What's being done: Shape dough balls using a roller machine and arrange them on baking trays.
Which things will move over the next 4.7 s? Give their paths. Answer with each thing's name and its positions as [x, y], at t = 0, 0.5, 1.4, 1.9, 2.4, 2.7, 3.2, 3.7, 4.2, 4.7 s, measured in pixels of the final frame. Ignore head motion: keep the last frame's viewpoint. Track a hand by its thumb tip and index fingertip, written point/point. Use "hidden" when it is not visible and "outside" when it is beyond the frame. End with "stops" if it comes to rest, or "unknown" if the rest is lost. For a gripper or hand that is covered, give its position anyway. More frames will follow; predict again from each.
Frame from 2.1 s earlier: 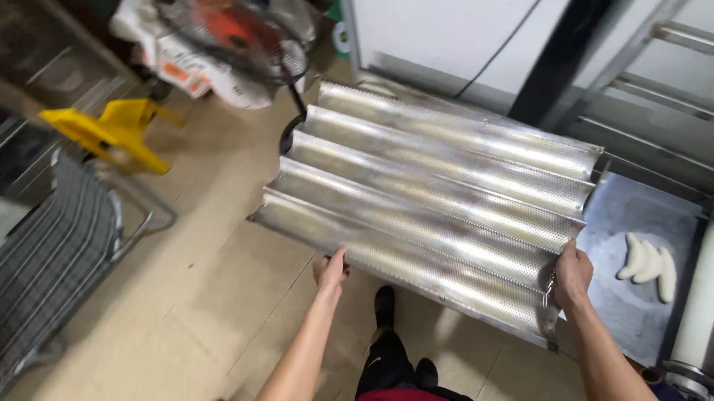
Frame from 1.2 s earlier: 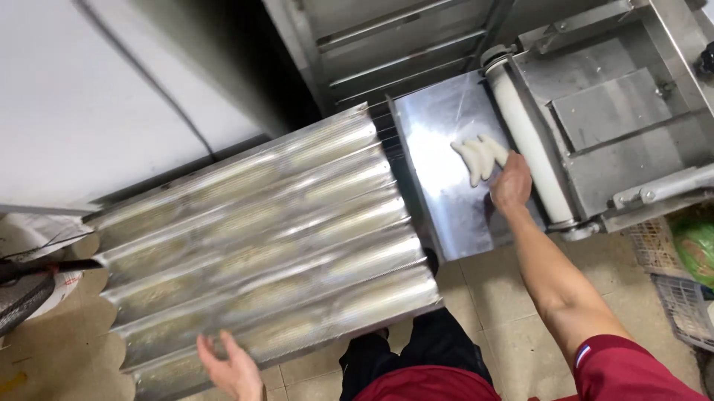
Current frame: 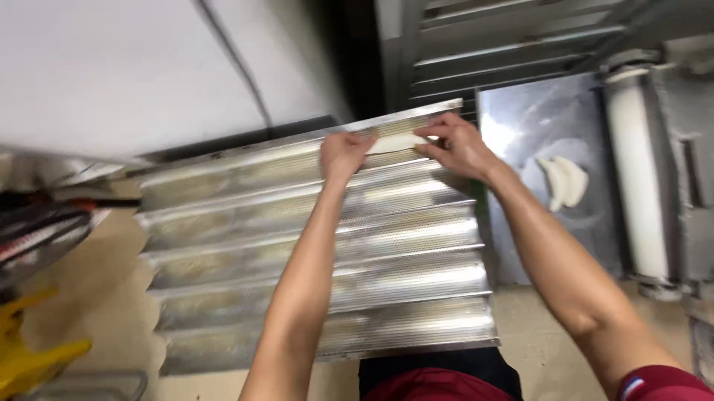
elongated dough roll: [573, 180] [563, 177] [394, 186] [401, 184] [401, 184] [401, 184] [401, 184] hidden hidden hidden
elongated dough roll: [554, 184] [554, 184] [554, 184] [552, 177] [520, 211] [420, 231] [434, 241] hidden hidden hidden
left hand: [374, 139]/[364, 145] [435, 168]/[430, 166] [381, 184]/[379, 183] [404, 189]/[397, 182] [496, 208]/[482, 195] [404, 228]/[404, 224] [414, 241]/[408, 236] outside outside outside
right hand: [420, 148]/[417, 132] [559, 184]/[569, 184] [425, 196]/[419, 180] [546, 187]/[562, 175] [540, 229]/[528, 203] [443, 246]/[436, 222] [555, 255]/[551, 232] outside outside outside

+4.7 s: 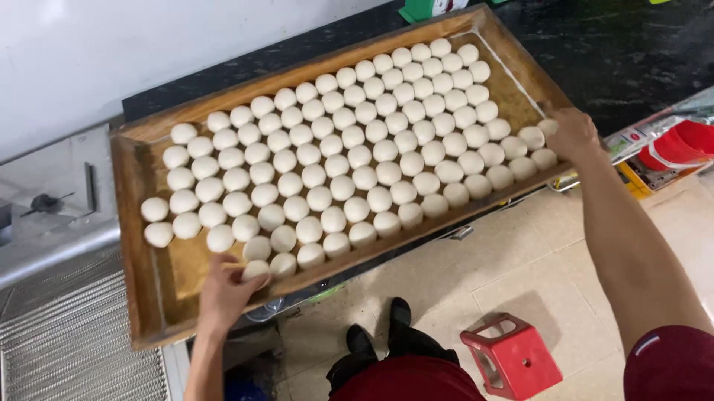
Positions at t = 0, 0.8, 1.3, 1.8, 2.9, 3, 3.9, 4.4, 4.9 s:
round dough ball: [548, 128] [405, 78] outside hidden hidden hidden hidden hidden hidden
round dough ball: [255, 272] [122, 294] [14, 312] outside hidden hidden hidden hidden hidden
round dough ball: [283, 265] [272, 250] outside outside hidden hidden hidden hidden hidden
round dough ball: [158, 234] [158, 234] [158, 234] [158, 234] [158, 234] [158, 234] [144, 248] [84, 272] [7, 303]
round dough ball: [220, 238] [220, 238] [220, 238] [220, 238] [220, 238] [220, 238] [220, 238] [190, 216] [9, 274]
round dough ball: hidden hidden hidden hidden hidden hidden [450, 82] [236, 145] outside
left hand: [266, 276]/[237, 259] [284, 256]/[273, 249] outside outside outside/[28, 231] [74, 227]/[83, 219] [129, 240]/[138, 236] [185, 205]/[183, 212] outside
right hand: [551, 136]/[547, 113] [424, 69]/[413, 68] [9, 208]/outside outside outside [32, 158]/[35, 152] [443, 112]/[441, 102] [359, 105]/[350, 101] outside

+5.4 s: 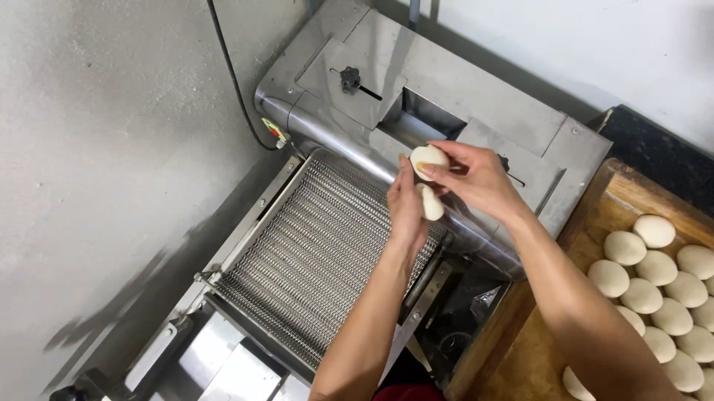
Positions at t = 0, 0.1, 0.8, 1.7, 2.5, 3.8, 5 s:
round dough ball: [431, 203] [435, 202] [421, 133] hidden hidden hidden hidden
left hand: [404, 160]/[428, 160] [404, 160]/[429, 158] [384, 194]/[409, 172] outside outside outside outside
right hand: [428, 171]/[429, 143] [427, 158]/[430, 131] [412, 139]/[423, 116] outside outside outside outside

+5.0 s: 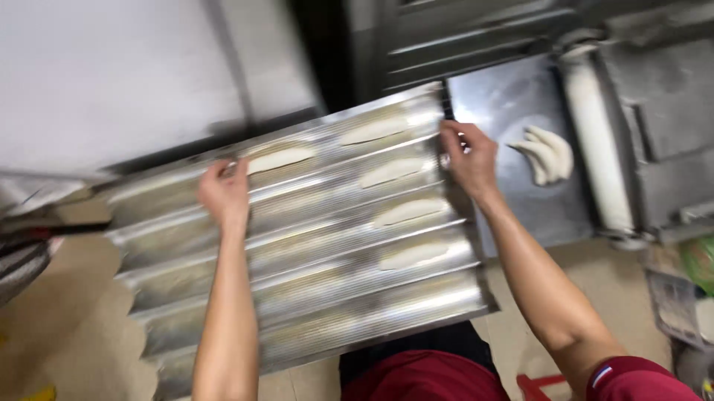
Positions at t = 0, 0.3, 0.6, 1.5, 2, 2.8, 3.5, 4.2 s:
elongated dough roll: [541, 156] [547, 150] [554, 149] [285, 200] [295, 193] stops
elongated dough roll: [557, 147] [557, 147] [557, 147] [557, 147] [557, 133] [504, 168] [311, 234] [310, 233]
left hand: [247, 159]/[235, 163] [360, 165]/[357, 161] [480, 173]/[478, 167] [267, 202]/[261, 197] [297, 200]/[290, 190] [473, 167]/[469, 160] [293, 241]/[273, 240] [461, 201]/[458, 191]
right hand: [447, 132]/[448, 123] [545, 162]/[561, 147] [556, 161]/[564, 149] [304, 207]/[299, 197] [561, 136]/[574, 131] [531, 158]/[506, 165] [347, 239]/[339, 222] [555, 149]/[578, 140]

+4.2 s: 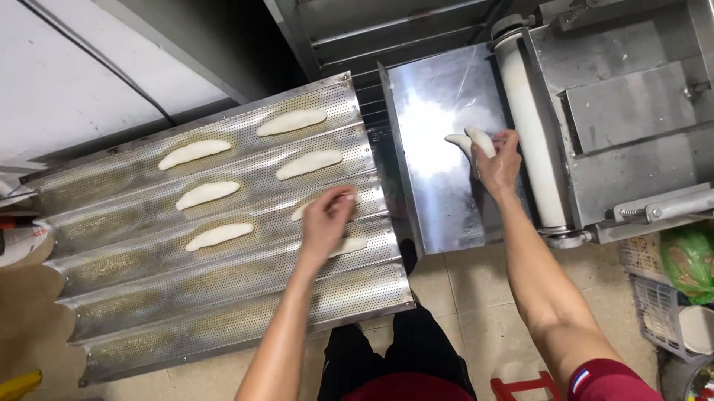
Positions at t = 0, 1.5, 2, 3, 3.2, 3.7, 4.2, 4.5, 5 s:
elongated dough roll: [482, 141] [228, 273] [228, 273] [228, 273] hidden hidden hidden hidden hidden
elongated dough roll: [461, 144] [467, 145] [438, 176] [351, 285] [351, 285] hidden hidden hidden hidden
left hand: [352, 201]/[353, 190] [253, 248]/[253, 243] [385, 222]/[377, 204] [466, 304]/[461, 296] [695, 339]/[674, 326] outside outside outside outside
right hand: [474, 148]/[497, 139] [468, 160]/[481, 148] [449, 197]/[441, 183] [608, 323]/[609, 299] outside outside outside outside outside

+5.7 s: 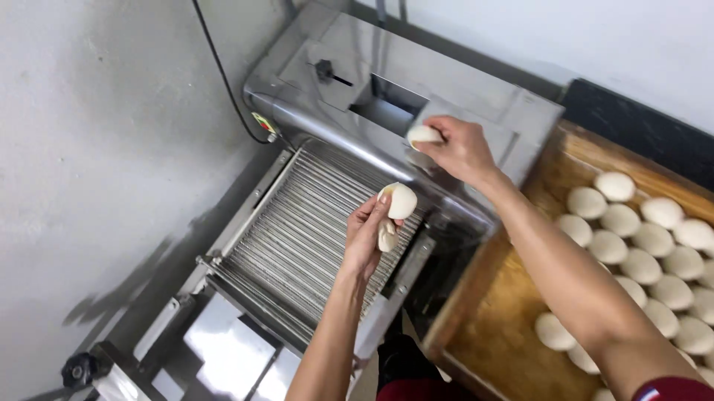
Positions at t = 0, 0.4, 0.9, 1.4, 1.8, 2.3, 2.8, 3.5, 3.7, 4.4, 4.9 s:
round dough ball: [387, 235] [387, 174] [385, 160] [378, 113] hidden hidden hidden hidden hidden hidden hidden
round dough ball: [398, 200] [391, 141] hidden hidden hidden hidden hidden hidden hidden hidden hidden
round dough ball: hidden hidden hidden hidden [531, 241] [534, 249] [490, 247] [424, 244] [383, 221] [395, 178] [383, 110]
round dough ball: [562, 257] [562, 257] [562, 257] [562, 257] [562, 257] [562, 257] [559, 254] [437, 209] [387, 186] [377, 106] hidden
round dough ball: hidden hidden hidden hidden hidden outside outside [480, 150] [395, 111] hidden hidden
left hand: [392, 200]/[400, 193] [369, 136]/[390, 137] [340, 140]/[381, 129] [374, 158]/[400, 146] [525, 240]/[526, 223] [557, 260]/[546, 228] [565, 248]/[536, 237] [441, 212]/[430, 196] [379, 184]/[389, 179] [349, 149]/[388, 138] [337, 161]/[358, 145]
right hand: [419, 144]/[427, 119] [393, 118]/[392, 116] [391, 114]/[391, 108] [395, 88]/[399, 84] [698, 195]/[695, 182] outside outside [482, 160]/[489, 127] [388, 119]/[395, 100] [386, 101]/[387, 89] [372, 113]/[378, 96]

